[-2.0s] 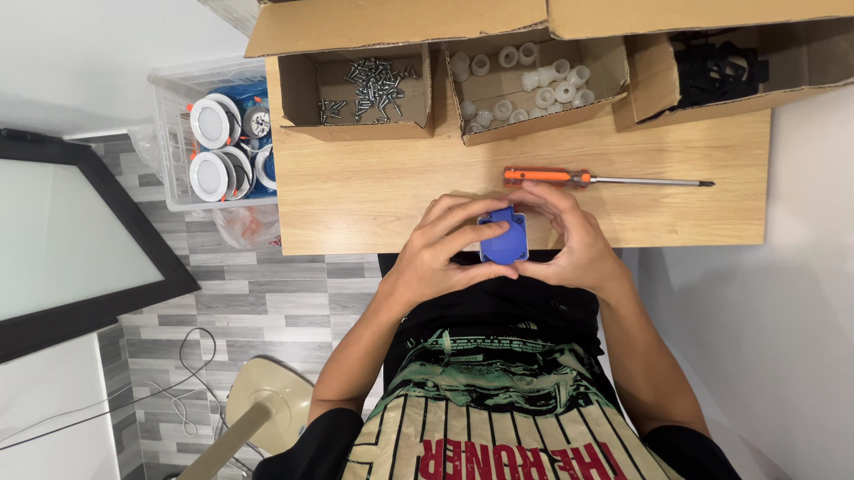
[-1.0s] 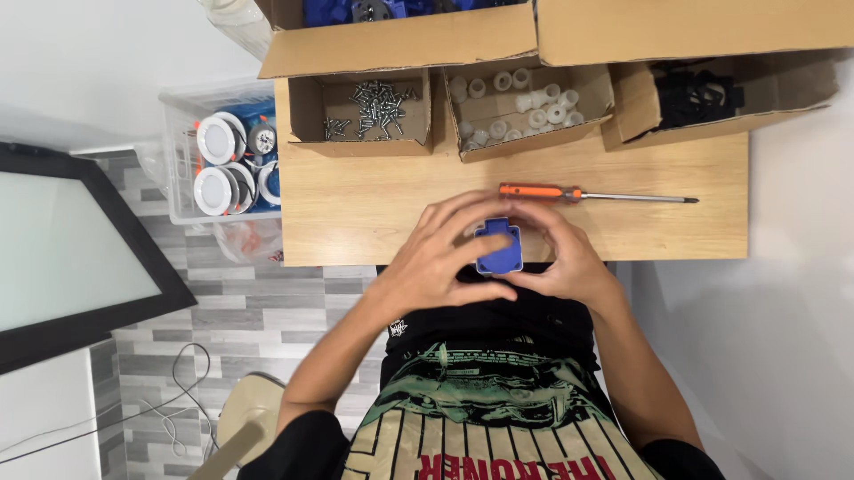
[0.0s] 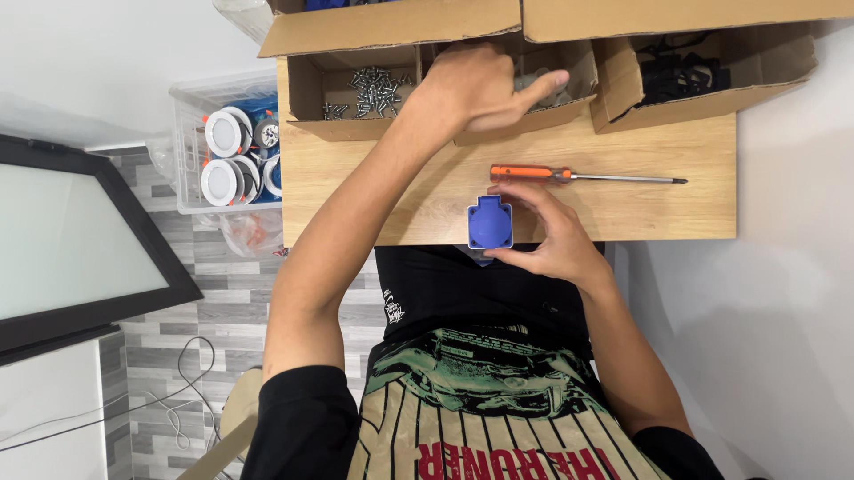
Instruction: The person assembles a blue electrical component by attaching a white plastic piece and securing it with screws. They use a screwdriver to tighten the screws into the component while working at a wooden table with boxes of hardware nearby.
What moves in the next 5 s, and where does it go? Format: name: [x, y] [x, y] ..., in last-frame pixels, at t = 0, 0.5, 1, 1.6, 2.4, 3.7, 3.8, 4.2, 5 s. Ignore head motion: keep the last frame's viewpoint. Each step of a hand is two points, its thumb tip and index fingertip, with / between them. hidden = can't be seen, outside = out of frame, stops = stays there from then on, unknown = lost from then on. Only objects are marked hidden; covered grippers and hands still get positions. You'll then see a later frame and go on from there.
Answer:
blue and white electrical socket: [490, 224] [488, 224] [488, 226] [488, 226] [469, 221] [476, 251] [476, 252] stops
white plastic threaded cap: hidden hidden [523, 207] [576, 260] [533, 231] [513, 248] [513, 245] [519, 253] hidden
left hand: [563, 76]/[481, 114] [573, 81]/[488, 101] [524, 285]/[532, 220] [514, 287]/[490, 250] [481, 241]/[474, 211] [486, 265]/[481, 249] [486, 264]/[482, 252] [486, 271]/[487, 258] [484, 271]/[486, 257]
right hand: [486, 255]/[498, 187] [485, 253]/[498, 188] [535, 253]/[563, 219] [559, 269]/[578, 268] [530, 239]/[540, 228] [510, 254]/[514, 239] [512, 251]/[512, 236] [525, 272]/[528, 256] [526, 241]/[514, 250]

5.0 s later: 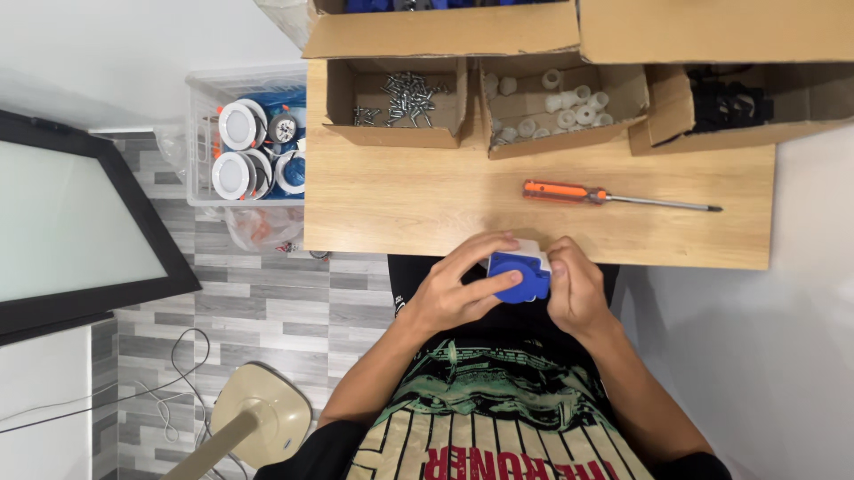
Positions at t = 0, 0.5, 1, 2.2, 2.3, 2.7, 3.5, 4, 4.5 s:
blue and white electrical socket: [518, 273] [504, 236] [509, 233] [513, 235] [512, 231] [509, 242] [509, 242] [509, 242] [515, 238]
orange-handled screwdriver: [612, 197] [607, 197] [691, 168] [544, 70] [551, 65] [644, 77] [651, 178] [649, 207] [639, 186]
small silver screw: hidden hidden hidden [429, 100] [431, 100] [453, 123] [462, 216] [477, 232] [535, 241]
left hand: [517, 289]/[523, 275] [514, 258]/[509, 225] [520, 259]/[509, 225] [522, 258]/[515, 223] [521, 258]/[514, 223] [483, 242]/[470, 203] [470, 216]/[464, 211] [490, 232]/[481, 226] [541, 252]/[516, 211]
right hand: [559, 260]/[543, 266] [558, 205]/[559, 186] [761, 203]/[786, 156] [567, 63]/outside [580, 54]/outside [724, 62]/[853, 17] [736, 179]/outside [711, 223]/[718, 178] [662, 195]/[753, 112]

